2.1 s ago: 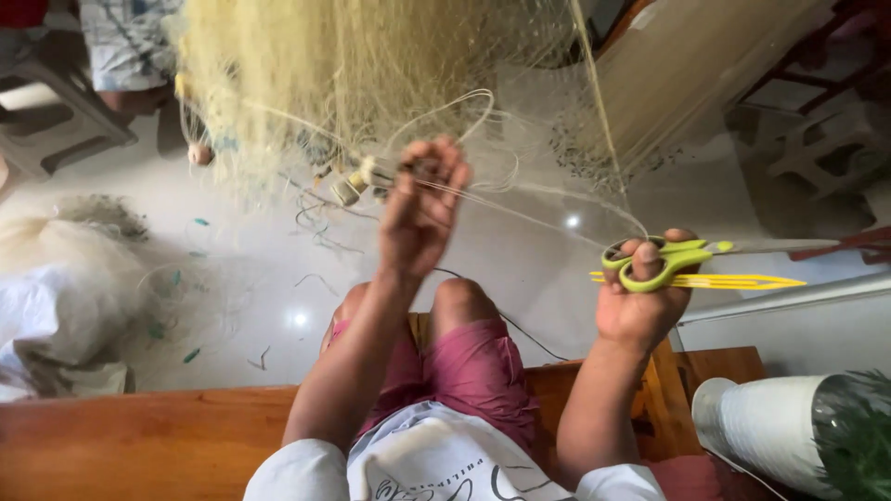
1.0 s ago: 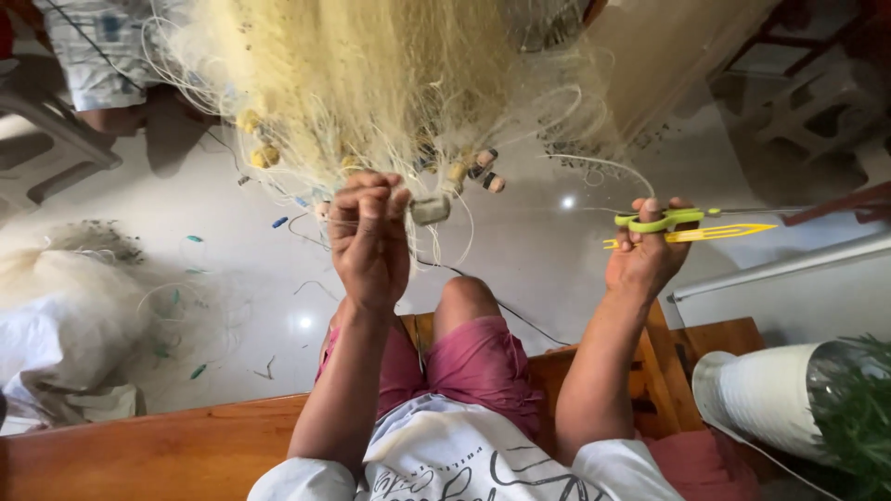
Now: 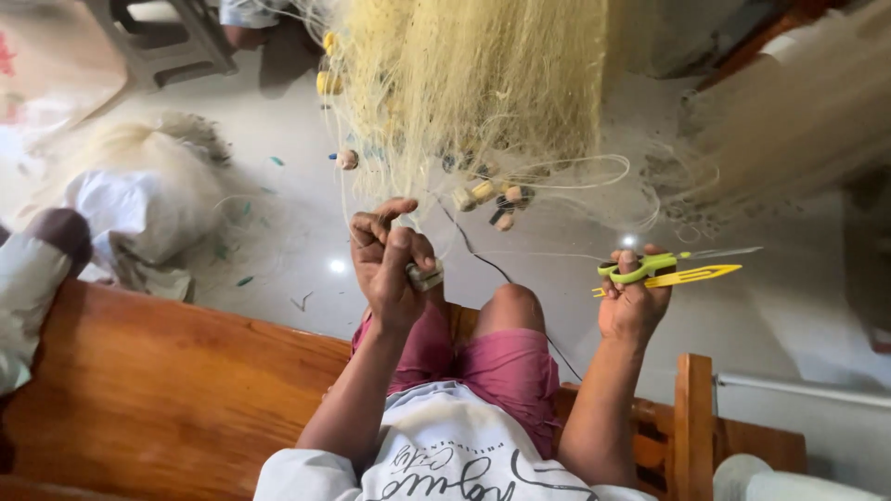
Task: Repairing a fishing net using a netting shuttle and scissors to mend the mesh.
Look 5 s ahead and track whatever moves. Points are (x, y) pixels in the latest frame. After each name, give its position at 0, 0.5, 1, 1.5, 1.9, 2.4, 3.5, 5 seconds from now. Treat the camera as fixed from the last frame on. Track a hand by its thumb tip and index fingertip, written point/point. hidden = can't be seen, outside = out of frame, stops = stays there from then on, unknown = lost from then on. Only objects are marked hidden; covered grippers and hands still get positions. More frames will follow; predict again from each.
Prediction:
green-handled scissors: (665, 260) (647, 241) (617, 237) (666, 255) (533, 301) (530, 293) (601, 333) (541, 263)
yellow netting shuttle: (671, 278) (656, 258) (639, 242) (685, 287) (570, 336) (563, 325) (633, 332) (562, 297)
grey net float on a white cord: (425, 274) (431, 282) (405, 261) hidden hidden hidden (422, 288) hidden
pale yellow fishing net: (459, 90) (441, 102) (433, 101) (477, 103) (492, 104) (489, 103) (453, 110) (467, 121)
left hand: (398, 228)/(383, 238) (419, 232)/(395, 254) (394, 233)/(369, 255) (446, 244)/(417, 257) (475, 254)/(444, 263) (475, 256)/(445, 264) (390, 253)/(407, 257) (474, 268)/(451, 278)
right hand: (627, 251)/(651, 248) (604, 237)/(631, 230) (588, 241)/(615, 220) (606, 282)/(644, 237) (528, 342)/(518, 289) (526, 330)/(515, 276) (583, 348)/(580, 305) (549, 269)/(544, 238)

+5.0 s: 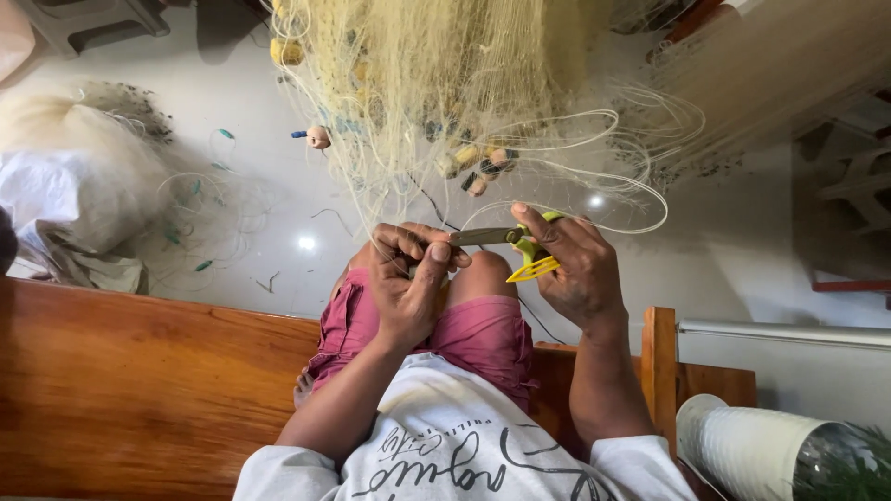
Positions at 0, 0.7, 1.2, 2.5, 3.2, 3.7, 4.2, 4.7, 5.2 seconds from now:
green-handled scissors: (512, 235) (544, 247) (507, 281) (505, 284) (512, 349) (476, 368) stops
yellow netting shuttle: (535, 269) (576, 273) (558, 298) (561, 299) (500, 334) (508, 311) (565, 223) (794, 249) (859, 319)
grey net float on a white cord: hidden (421, 254) (416, 237) hidden (438, 244) (441, 250) (450, 256) (459, 261) (468, 266)
pale yellow fishing net: (425, 81) (411, 67) (413, 66) (437, 70) (415, 46) (441, 33) (489, 5) (482, 17) (446, 40)
left hand: (442, 243)/(418, 255) (453, 231)/(410, 235) (445, 202)/(409, 225) (451, 222)/(426, 239) (431, 214)/(434, 233) (431, 221)/(424, 225) (567, 286)/(521, 263) (539, 260)/(497, 268) (514, 258)/(475, 264)
right hand: (521, 239)/(514, 208) (525, 260)/(546, 208) (503, 318)/(484, 272) (512, 322)/(485, 285) (519, 356)/(494, 333) (501, 340)/(503, 312) (558, 245)/(554, 220) (822, 264)/(809, 223) (883, 335)/(862, 298)

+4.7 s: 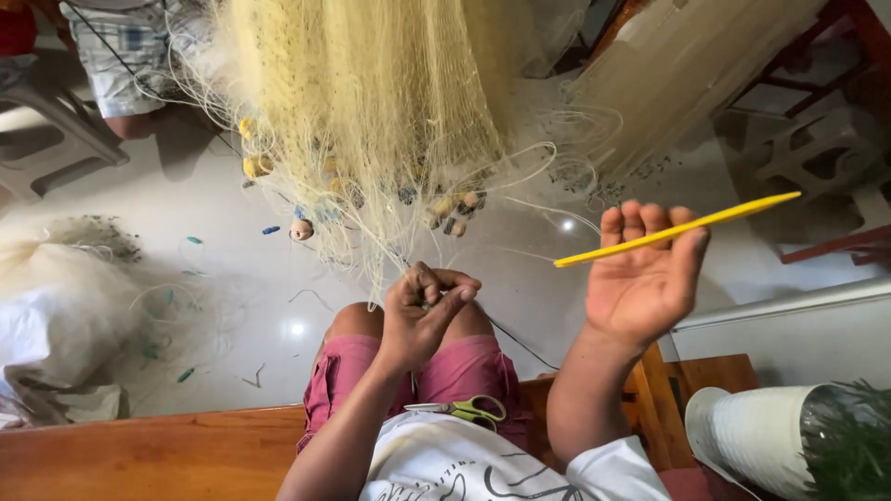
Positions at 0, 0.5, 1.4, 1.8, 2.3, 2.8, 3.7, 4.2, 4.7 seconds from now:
yellow netting shuttle: (675, 231) (728, 277) (740, 295) (724, 287) (463, 291) (471, 274) (438, 259) (439, 269) (435, 273)
grey net float on a white cord: (402, 307) (411, 310) (377, 301) (383, 309) (391, 322) (403, 333) (368, 314) (368, 323) (364, 327)
pale yellow fishing net: (369, 104) (345, 127) (331, 138) (350, 139) (370, 148) (354, 150) (327, 154) (337, 160) (349, 159)
left hand: (472, 290)/(437, 305) (450, 293)/(416, 307) (413, 282)/(380, 292) (421, 289)/(388, 302) (432, 296)/(397, 316) (403, 304)/(382, 308) (397, 284)/(369, 302) (399, 292)/(371, 311) (400, 297)/(367, 315)
right hand: (699, 237)/(678, 207) (749, 286)/(724, 258) (817, 301)/(791, 272) (706, 294)/(695, 271) (451, 296)/(441, 287) (441, 288)/(440, 288) (412, 282)/(413, 281) (413, 292)/(413, 293) (447, 271)/(439, 250)

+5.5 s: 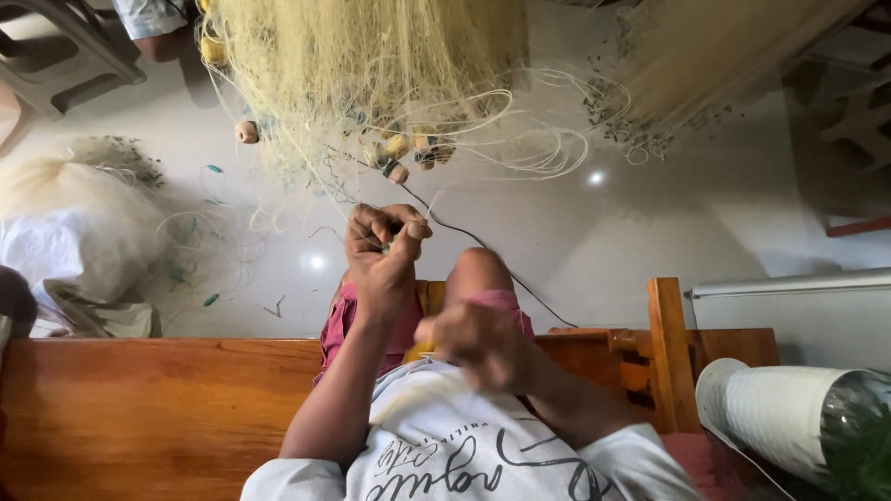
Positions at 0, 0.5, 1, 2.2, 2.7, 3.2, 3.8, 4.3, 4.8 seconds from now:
yellow netting shuttle: (429, 345) (456, 238) (456, 247) (478, 262) (454, 280) (418, 231) (603, 279) (564, 315) (516, 352)
grey net float on a white cord: (387, 248) (387, 258) (396, 258) (383, 255) (365, 268) (379, 267) (402, 257) (383, 256) (377, 239)
pale yellow fishing net: (373, 70) (367, 72) (371, 77) (376, 81) (360, 82) (352, 80) (359, 83) stops
left hand: (418, 224)/(385, 235) (428, 232)/(388, 247) (438, 232)/(401, 248) (414, 233)/(380, 246) (361, 264)/(342, 251) (344, 250)/(357, 244) (380, 253)/(396, 239) (422, 239)/(386, 246) (407, 213)/(372, 234)
right hand: (457, 367)/(448, 367) (470, 244)/(459, 235) (459, 256)/(454, 236) (462, 266)/(470, 273) (461, 291)/(451, 282) (429, 219)/(431, 214) (561, 284)/(578, 274) (513, 332)/(487, 317) (458, 352)/(442, 342)

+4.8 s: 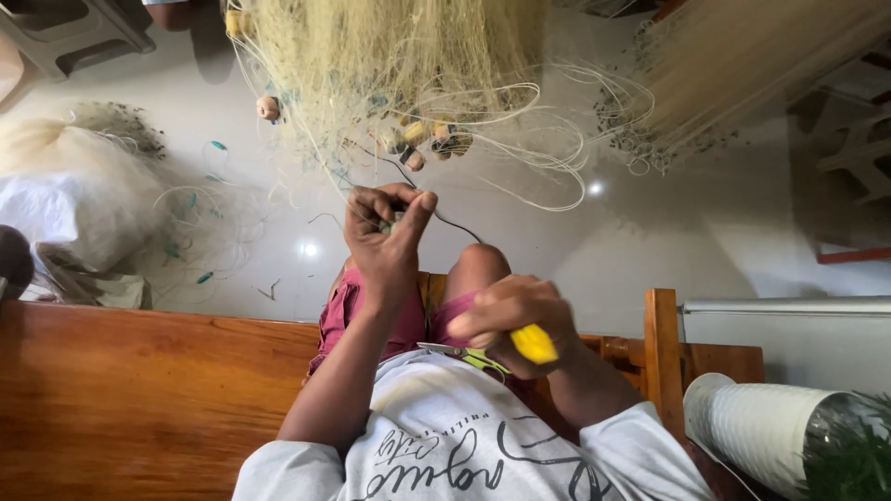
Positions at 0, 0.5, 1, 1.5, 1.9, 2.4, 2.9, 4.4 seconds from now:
yellow netting shuttle: (532, 342) (460, 193) (401, 230) (534, 221) (538, 293) (541, 246) (442, 184) (436, 200)
grey net float on a white cord: (394, 223) (403, 241) (414, 246) (403, 242) (394, 249) (379, 232) (411, 250) (384, 246)
left hand: (427, 199)/(390, 217) (369, 207)/(385, 214) (370, 223)/(414, 226) (431, 230)/(410, 232) (428, 236)/(399, 239) (411, 208)/(371, 222) (402, 220)/(386, 235) (435, 234)/(373, 218)
right hand: (474, 339)/(457, 328) (464, 196)/(465, 183) (423, 240)/(421, 217) (505, 239)/(500, 226) (494, 309)/(479, 299) (489, 242)/(479, 246) (461, 192)/(449, 187) (449, 207)/(441, 193)

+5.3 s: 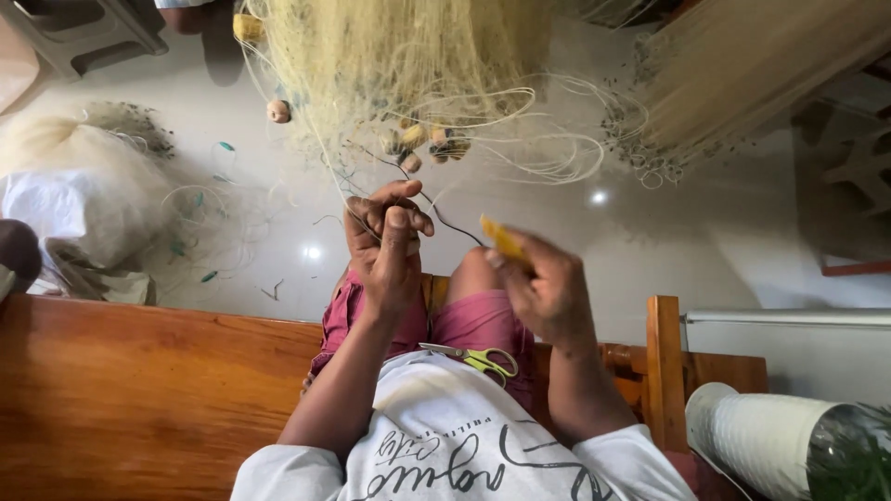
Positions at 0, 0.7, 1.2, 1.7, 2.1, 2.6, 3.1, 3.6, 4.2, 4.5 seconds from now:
yellow netting shuttle: (504, 241) (445, 312) (456, 328) (458, 214) (436, 165) (518, 222) (515, 232) (517, 319) (481, 203) (483, 148)
grey net float on a white cord: (411, 242) (407, 254) (402, 247) (398, 240) (397, 227) hidden hidden hidden (389, 256) (379, 255)
pale yellow fishing net: (401, 70) (407, 72) (402, 78) (392, 68) (400, 51) (404, 49) (426, 58) (417, 68) (393, 63) (388, 63)
left hand: (395, 209)/(380, 225) (393, 221)/(376, 237) (411, 229)/(374, 242) (387, 195)/(359, 221) (385, 176)/(362, 203) (430, 170)/(398, 195) (453, 186)/(404, 202) (441, 200)/(394, 219) (383, 232)/(367, 229) (394, 240)/(375, 234)
right hand: (487, 259)/(489, 238) (437, 308)/(422, 299) (437, 325)/(426, 317) (491, 218)/(473, 194) (453, 158)/(451, 137) (514, 219)/(505, 175) (499, 253)/(495, 242) (477, 312)/(460, 306) (517, 210)/(487, 157) (451, 159)/(468, 140)

